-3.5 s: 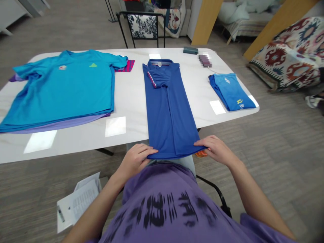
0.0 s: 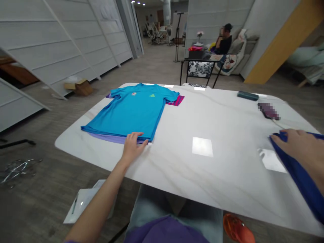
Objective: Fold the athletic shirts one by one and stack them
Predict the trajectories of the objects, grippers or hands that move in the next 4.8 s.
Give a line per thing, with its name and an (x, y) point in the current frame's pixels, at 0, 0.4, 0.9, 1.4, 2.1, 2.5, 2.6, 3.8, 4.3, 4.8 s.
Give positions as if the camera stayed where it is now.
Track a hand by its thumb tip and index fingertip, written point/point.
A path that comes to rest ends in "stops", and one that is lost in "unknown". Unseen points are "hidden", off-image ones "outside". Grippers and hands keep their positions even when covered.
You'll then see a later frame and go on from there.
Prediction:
navy blue polo shirt: (303, 172) outside stops
turquoise T-shirt with green logo and white back print: (133, 112) (133, 112) (129, 114) (133, 118) (194, 155) (198, 155) (201, 151) (208, 151) (208, 147) (208, 150)
left hand: (147, 140)/(144, 135) (148, 137)/(148, 133) (145, 135)/(146, 135) (156, 150)/(157, 151) (195, 124)/(195, 120) (194, 111)/(192, 105) (197, 108)/(195, 102) (165, 121)/(162, 117) unknown
right hand: (230, 123)/(231, 124) (182, 108)/(183, 107) (171, 97)/(171, 96) unknown

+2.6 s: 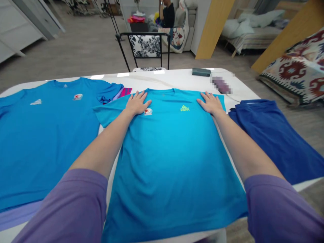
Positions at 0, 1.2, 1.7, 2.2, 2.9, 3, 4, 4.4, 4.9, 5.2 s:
turquoise T-shirt with green logo and white back print: (171, 155) (169, 187) (170, 170) (172, 173) (203, 167) (204, 166) (187, 159) (191, 162) (184, 161) (182, 161)
left hand: (151, 103)/(147, 95) (92, 150)/(89, 141) unknown
right hand: (197, 101)/(201, 95) outside outside outside outside outside (175, 99)/(178, 98) (177, 96)/(180, 94) (143, 96)/(147, 94) (143, 95)/(146, 94)

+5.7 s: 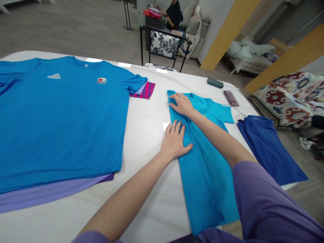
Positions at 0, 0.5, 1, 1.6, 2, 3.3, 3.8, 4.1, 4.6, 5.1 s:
turquoise T-shirt with green logo and white back print: (204, 155) (198, 156) (202, 155) (206, 155) (201, 153) (221, 164) (226, 157) (213, 158) (205, 154) (199, 148)
left hand: (193, 144)/(186, 126) (192, 143)/(184, 126) (192, 144)/(185, 126) (185, 124)/(182, 114) (185, 101)/(181, 93) (239, 113)/(229, 108) (234, 97)/(229, 101) (206, 87)/(199, 90) (189, 98)/(185, 88) (203, 93)/(200, 92)
right hand: (170, 104)/(169, 98) (166, 89)/(168, 87) (172, 90)/(173, 88) (196, 115)/(197, 107) (198, 116)/(203, 107) (263, 197)/(262, 196) (267, 202)/(261, 193) (242, 212)/(228, 211) (224, 219)/(221, 208) (217, 196)/(212, 174)

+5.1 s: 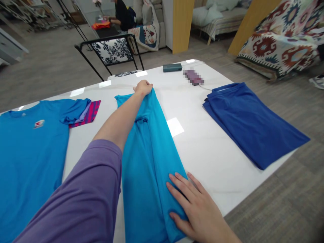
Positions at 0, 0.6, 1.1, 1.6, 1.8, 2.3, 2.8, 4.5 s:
turquoise T-shirt with green logo and white back print: (151, 159) (151, 162) (149, 180) (140, 236) outside (142, 175) (147, 168) hidden
left hand: (153, 87)/(151, 87) (151, 106)/(149, 97) (140, 241)/(142, 198) outside unknown
right hand: (174, 216)/(163, 189) (172, 238)/(166, 196) outside/(179, 223) outside outside (146, 136)/(152, 118) (158, 134)/(169, 127) unknown

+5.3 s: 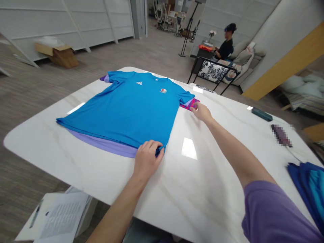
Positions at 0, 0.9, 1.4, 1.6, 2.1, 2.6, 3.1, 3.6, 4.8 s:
blue T-shirt with white logo: (132, 111) (152, 131) (197, 173) (204, 174) (207, 175) (233, 186) (234, 189) (220, 180) (232, 183)
left hand: (161, 148)/(162, 148) (213, 208)/(208, 208) unknown
right hand: (191, 109)/(193, 107) (213, 113)/(211, 112) (290, 176)/(284, 168) (289, 171)/(282, 160) (260, 143)/(266, 139) (274, 215)/(283, 194) (282, 182)/(278, 167) (270, 140)/(275, 139) (165, 238)/(170, 241)

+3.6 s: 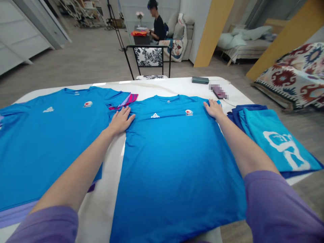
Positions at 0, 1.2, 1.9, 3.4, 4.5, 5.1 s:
blue T-shirt with white logo: (177, 162) (178, 163) (198, 161) (191, 165) (180, 169) (178, 162)
left hand: (134, 116)/(132, 108) (106, 110)/(102, 108) unknown
right hand: (204, 101)/(210, 98) outside outside (269, 209)/(266, 205) outside (206, 203)/(199, 192)

